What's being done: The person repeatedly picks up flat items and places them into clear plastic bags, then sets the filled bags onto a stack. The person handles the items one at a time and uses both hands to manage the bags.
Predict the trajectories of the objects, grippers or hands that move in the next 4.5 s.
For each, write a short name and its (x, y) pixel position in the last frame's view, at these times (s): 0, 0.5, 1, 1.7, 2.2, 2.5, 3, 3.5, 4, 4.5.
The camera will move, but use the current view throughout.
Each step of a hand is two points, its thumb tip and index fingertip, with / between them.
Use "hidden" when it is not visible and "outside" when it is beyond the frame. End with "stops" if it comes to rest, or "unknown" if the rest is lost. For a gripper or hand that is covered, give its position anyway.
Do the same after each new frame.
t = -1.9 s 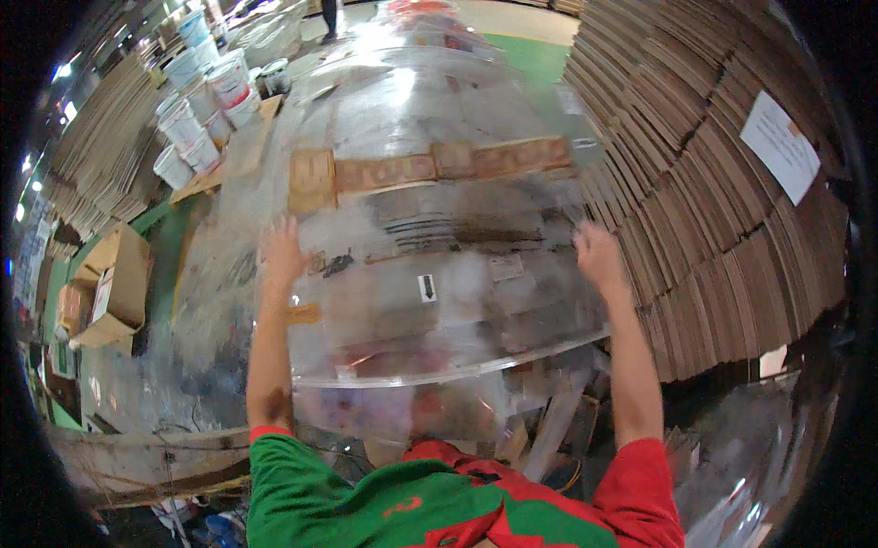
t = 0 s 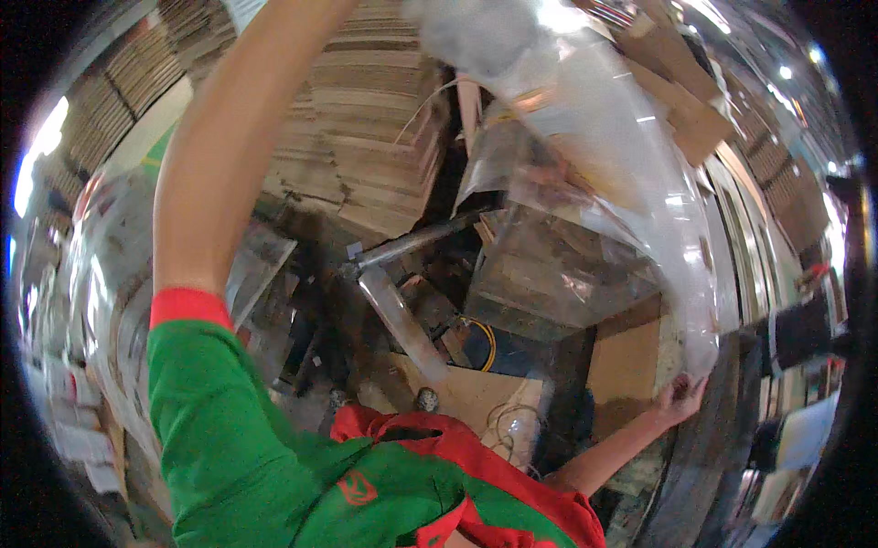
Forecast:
clear plastic sheet with rectangular amber patches: (617, 151) (551, 71) (134, 169) (124, 330) stops
clear plastic sheet with a large brown patterned plate: hidden hidden hidden hidden (634, 176) (634, 176) (609, 208) (586, 233) (562, 242) (558, 241)
right hand: (698, 377)/(698, 368) (707, 360)/(713, 348) (290, 210)/(297, 197) (230, 286)/(232, 289) (362, 304)/(361, 308) (604, 252)/(590, 249) (572, 284)/(564, 286) (626, 340)/(616, 329) (625, 365)/(619, 345) (624, 311)/(618, 307)

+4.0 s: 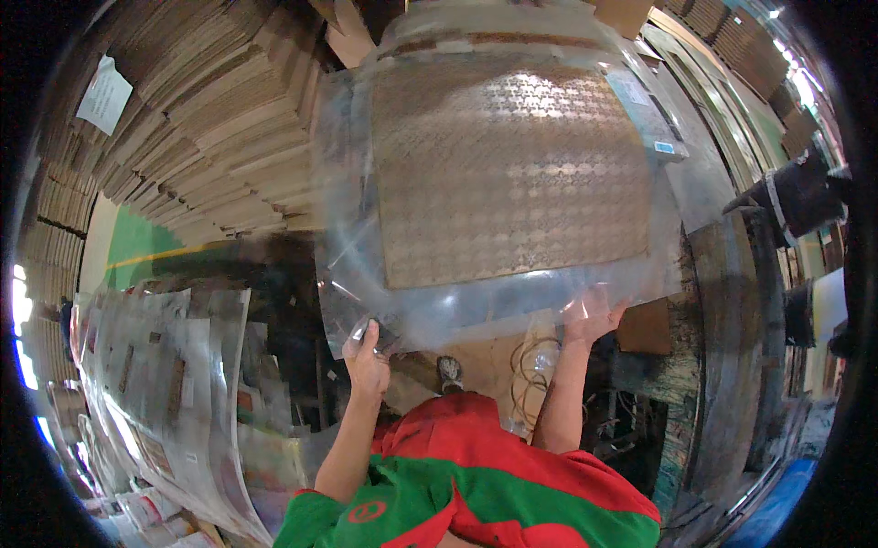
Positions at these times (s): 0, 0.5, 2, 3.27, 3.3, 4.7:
clear plastic sheet with a large brown patterned plate: (508, 175) (503, 178) (497, 208) (94, 358) (91, 379) (134, 406)
left hand: (374, 322)/(375, 313) (276, 276)/(331, 255) (496, 303)/(494, 262) (91, 444)/(94, 437) (86, 452)/(91, 448) (279, 396)/(258, 392)
right hand: (622, 296)/(609, 276) (601, 239)/(595, 234) (587, 303)/(578, 292) (202, 303)/(203, 295) (176, 312)/(177, 307) (454, 148)/(454, 119)

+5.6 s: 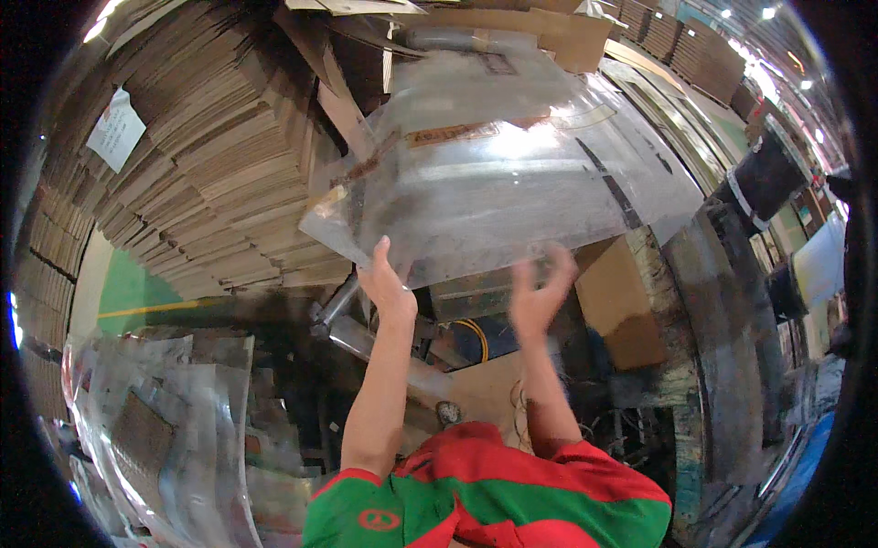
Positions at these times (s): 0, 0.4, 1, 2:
clear plastic sheet with thin amber and black strips: (501, 185) (413, 191) (82, 387) (172, 485)
left hand: (383, 242)/(372, 237) (246, 242)/(235, 236) unknown
right hand: (521, 258)/(550, 246) (591, 223)/(588, 222) (155, 265)/(152, 254) (213, 410)/(219, 407)

